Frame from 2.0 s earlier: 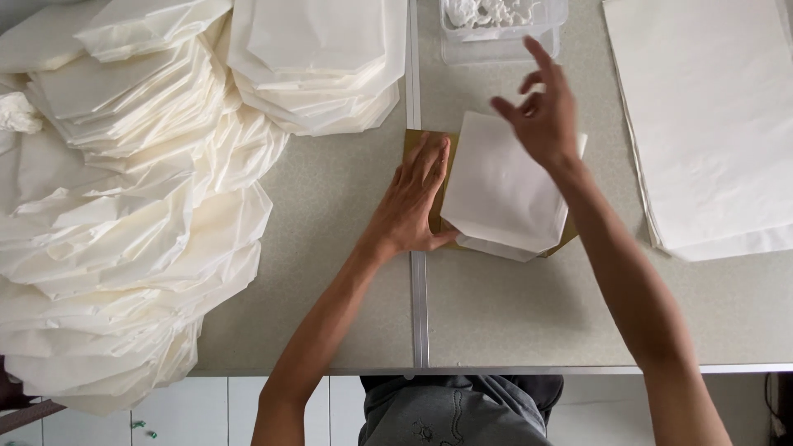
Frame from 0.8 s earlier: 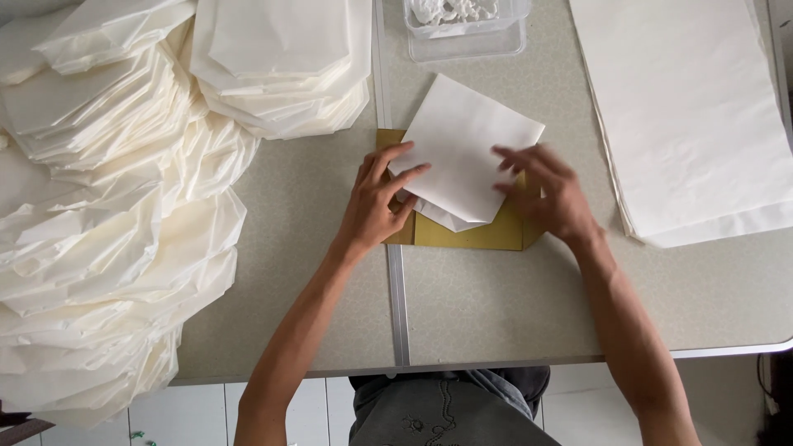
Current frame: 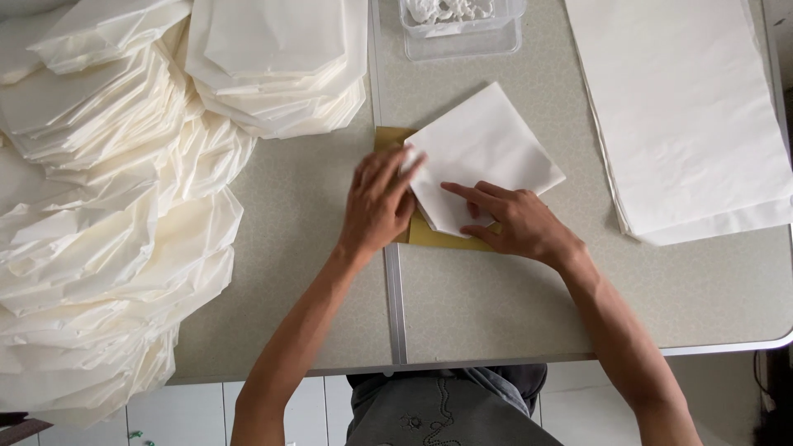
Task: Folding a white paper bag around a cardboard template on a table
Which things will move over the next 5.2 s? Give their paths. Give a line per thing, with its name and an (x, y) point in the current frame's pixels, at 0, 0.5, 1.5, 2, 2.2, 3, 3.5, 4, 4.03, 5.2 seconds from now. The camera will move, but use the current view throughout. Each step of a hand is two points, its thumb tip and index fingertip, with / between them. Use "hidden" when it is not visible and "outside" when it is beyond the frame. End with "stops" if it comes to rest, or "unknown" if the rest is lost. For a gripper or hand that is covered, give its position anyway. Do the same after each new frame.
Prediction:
white paper bag: (483, 161) (514, 183) (510, 177) stops
yellow-brown cardboard template: (419, 223) (421, 181) (416, 177) (414, 176) (415, 176) (415, 175) (417, 176) (413, 179) stops
left hand: (411, 189)/(427, 157) (430, 210)/(444, 195) (425, 207)/(438, 180) (425, 206)/(438, 181) (425, 206)/(437, 181) (425, 206)/(437, 181) (435, 213)/(440, 204) (444, 237)/(438, 219) (444, 237)/(438, 218) (460, 237)/(451, 214)
right hand: (465, 230)/(447, 188) (450, 212)/(457, 157) (434, 201)/(440, 120) (447, 202)/(443, 134) (441, 221)/(434, 136) (439, 214)/(439, 128) (449, 205)/(449, 126) (436, 200)/(452, 118) (435, 199)/(453, 118) (449, 178)/(457, 120)

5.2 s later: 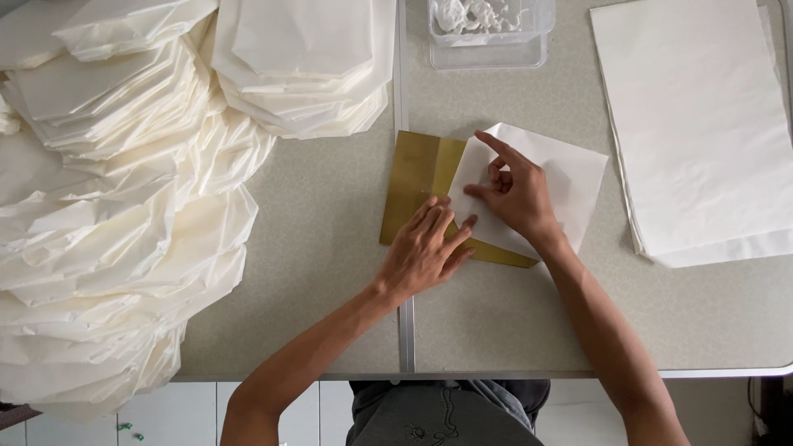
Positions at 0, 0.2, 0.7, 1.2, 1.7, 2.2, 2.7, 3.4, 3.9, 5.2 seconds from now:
left hand: (476, 249)/(469, 226) (478, 248)/(468, 231) (473, 243)/(466, 229) (471, 241)/(463, 231) (470, 241)/(465, 230) (468, 238)/(456, 186) (460, 237)/(446, 188) (469, 244)/(447, 198) (469, 244)/(448, 196) (470, 245)/(444, 215)
right hand: (467, 189)/(480, 133) (454, 181)/(482, 127) (460, 179)/(483, 126) (451, 188)/(479, 121) (456, 184)/(478, 121) (455, 196)/(474, 125) (453, 212)/(469, 130) (456, 222)/(468, 136) (459, 232)/(464, 145) (456, 201)/(472, 130)

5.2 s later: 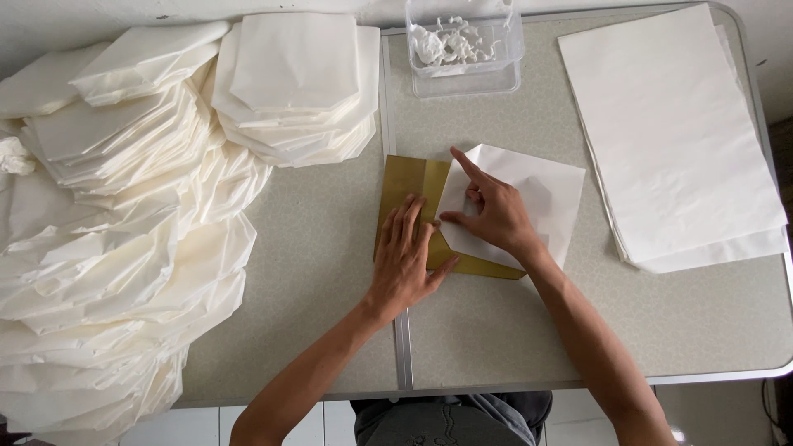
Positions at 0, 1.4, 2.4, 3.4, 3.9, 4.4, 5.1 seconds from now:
white paper bag: (512, 208) (506, 225) (501, 222) stops
yellow-brown cardboard template: (425, 208) (421, 225) (415, 211) stops
left hand: (459, 259)/(433, 232) (464, 277)/(462, 244) (453, 256)/(440, 250) (459, 260)/(441, 250) (458, 260)/(438, 250) (457, 258)/(452, 222) (458, 259)/(450, 222)
right hand: (444, 218)/(454, 151) (462, 258)/(443, 186) (432, 201)/(461, 132) (444, 205)/(494, 129) (452, 169)/(481, 115) (446, 194)/(463, 133) (442, 197)/(459, 139)

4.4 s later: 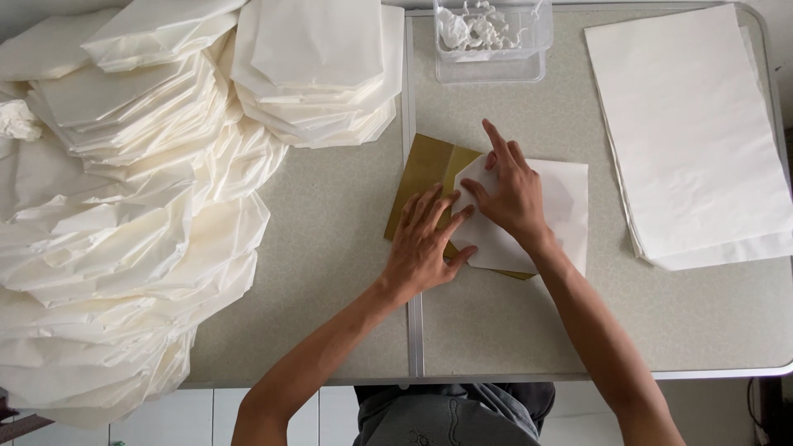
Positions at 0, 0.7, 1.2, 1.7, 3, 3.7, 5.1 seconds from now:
left hand: (474, 248)/(472, 211) (475, 249)/(469, 212) (474, 248)/(468, 210) (476, 249)/(457, 201) (476, 253)/(449, 178) (475, 251)/(450, 177) (477, 251)/(451, 186)
right hand: (466, 183)/(487, 121) (461, 186)/(482, 128) (472, 161)/(495, 109) (451, 205)/(481, 120) (455, 190)/(481, 119) (450, 198)/(477, 120) (454, 205)/(478, 123)

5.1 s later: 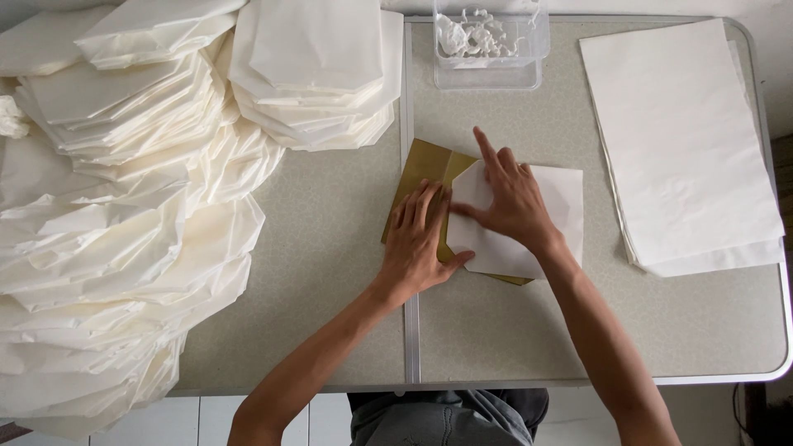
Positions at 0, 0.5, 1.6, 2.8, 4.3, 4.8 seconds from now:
right hand: (451, 209)/(476, 128) (450, 180)/(484, 117) (468, 171)/(490, 119) (454, 261)/(471, 167) (453, 213)/(478, 138) (465, 218)/(483, 148)

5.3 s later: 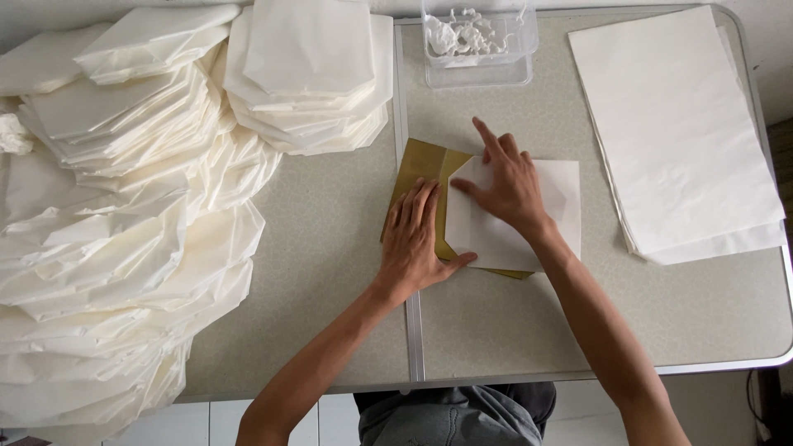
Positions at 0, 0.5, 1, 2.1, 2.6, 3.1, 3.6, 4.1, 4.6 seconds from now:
white paper bag: (513, 214) (512, 214) (515, 216) (513, 216) (515, 218) (518, 220) (520, 204) (520, 206) (503, 201)
yellow-brown cardboard template: (431, 203) (431, 202) (430, 202) (432, 205) (431, 204) (433, 205) (432, 202) (433, 203) (423, 188)
left hand: (477, 259)/(440, 190) (476, 259)/(440, 188) (477, 260)/(440, 188) (476, 259)/(441, 187) (478, 260)/(442, 189) (477, 260)/(440, 191) (454, 230)/(438, 186) (447, 230)/(441, 186) (400, 206)/(410, 174)
right hand: (453, 185)/(476, 120) (443, 205)/(474, 123) (445, 223)/(471, 157) (447, 180)/(493, 100) (442, 242)/(471, 153) (467, 172)/(501, 113) (449, 224)/(452, 175) (449, 201)/(460, 150) (454, 263)/(429, 234)

